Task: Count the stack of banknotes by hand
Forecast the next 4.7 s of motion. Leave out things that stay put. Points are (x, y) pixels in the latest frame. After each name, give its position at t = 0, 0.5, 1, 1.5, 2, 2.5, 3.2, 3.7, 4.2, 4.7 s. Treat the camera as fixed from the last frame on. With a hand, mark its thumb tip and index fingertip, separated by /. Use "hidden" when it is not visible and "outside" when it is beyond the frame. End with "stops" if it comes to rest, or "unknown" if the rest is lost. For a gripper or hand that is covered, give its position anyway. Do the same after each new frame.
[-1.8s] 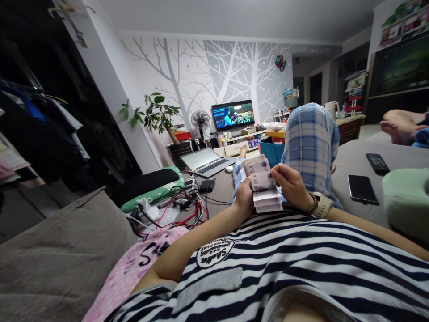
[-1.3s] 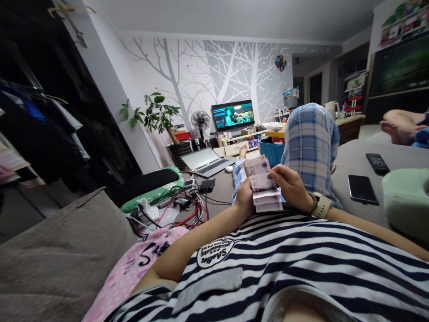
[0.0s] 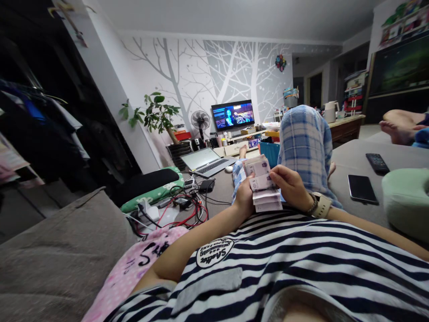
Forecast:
left hand: (257, 167)/(264, 169) (252, 167)/(258, 167) (253, 172)/(259, 170) (251, 169)/(256, 169) (254, 172)/(255, 173) (255, 169)/(257, 167) (253, 170)/(255, 168) (250, 169)/(257, 167) (252, 171)/(257, 170) (250, 166)/(257, 166)
right hand: (270, 174)/(272, 182) (263, 172)/(265, 181) (262, 168)/(270, 175) (264, 168)/(269, 179) (263, 172)/(263, 176) (263, 171)/(264, 178) (263, 173)/(263, 177) (260, 176)/(264, 187) (262, 168)/(270, 175) (263, 170)/(268, 177)

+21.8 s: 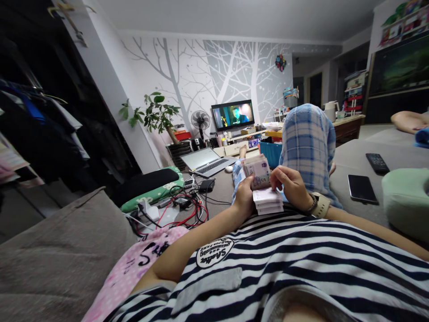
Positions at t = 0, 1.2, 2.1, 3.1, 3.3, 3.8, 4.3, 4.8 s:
right hand: (274, 169)/(274, 185) (271, 171)/(272, 177) (269, 168)/(275, 176) (271, 171)/(273, 179) (271, 170)/(273, 179) (272, 172)/(274, 182) (269, 169)/(275, 176) (272, 171)/(274, 180)

